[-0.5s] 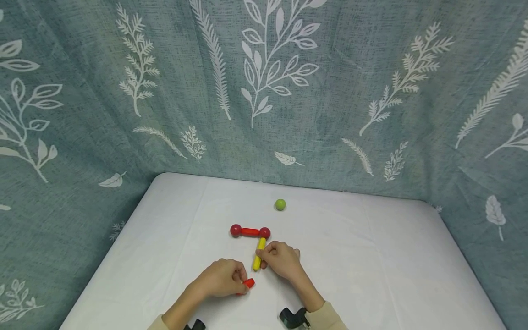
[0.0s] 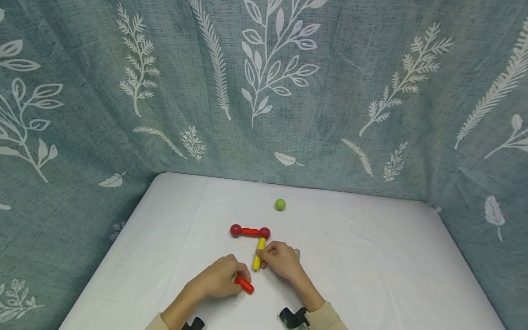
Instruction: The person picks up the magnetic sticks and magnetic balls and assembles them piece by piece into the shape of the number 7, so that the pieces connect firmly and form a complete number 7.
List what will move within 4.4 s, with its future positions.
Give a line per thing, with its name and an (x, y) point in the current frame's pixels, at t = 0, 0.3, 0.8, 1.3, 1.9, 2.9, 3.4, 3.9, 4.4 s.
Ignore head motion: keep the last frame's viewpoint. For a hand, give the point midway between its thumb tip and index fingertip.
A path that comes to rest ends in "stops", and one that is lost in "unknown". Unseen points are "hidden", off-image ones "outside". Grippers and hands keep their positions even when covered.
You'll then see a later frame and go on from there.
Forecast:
red magnetic stick: (245, 285) (244, 286) (243, 288) (248, 284) (250, 281) (284, 273) stops
yellow magnetic stick: (259, 254) (259, 254) (259, 254) (259, 254) (259, 254) (262, 252) (277, 249) (291, 248) (291, 249)
red magnetic stick: (250, 232) (250, 232) (250, 232) (250, 232) (250, 232) (253, 231) (267, 228) (282, 227) (282, 227)
red magnetic ball: (236, 230) (236, 230) (236, 230) (236, 230) (236, 230) (239, 228) (252, 225) (267, 223) (268, 224)
red magnetic ball: (265, 233) (265, 233) (265, 233) (265, 233) (265, 233) (268, 231) (282, 229) (297, 229) (296, 229)
left hand: (250, 283) (250, 278) (252, 279) (257, 272) (259, 268) (250, 226) (263, 224) (278, 222) (278, 211)
right hand: (266, 250) (266, 250) (267, 251) (267, 250) (266, 250) (269, 249) (284, 247) (298, 246) (298, 246)

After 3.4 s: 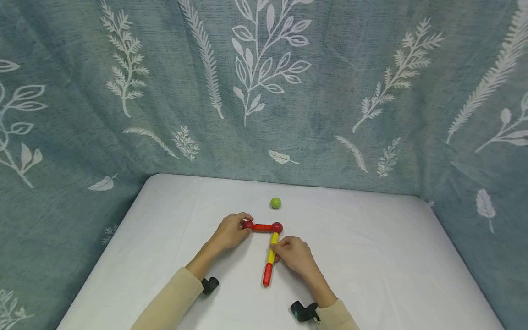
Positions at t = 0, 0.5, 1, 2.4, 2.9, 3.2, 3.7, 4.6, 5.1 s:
green magnetic ball: (276, 203) (276, 203) (276, 203) (275, 208) (270, 268) (271, 287) stops
yellow magnetic stick: (273, 247) (287, 246) stops
red magnetic stick: (262, 227) (278, 226) stops
red magnetic ball: (248, 225) (263, 222) stops
red magnetic ball: (277, 227) (292, 227) stops
left hand: (258, 223) (274, 221) (273, 209) (280, 208) (278, 265) (278, 285) (279, 287) (271, 243) (271, 219)
right hand: (280, 245) (294, 244) stops

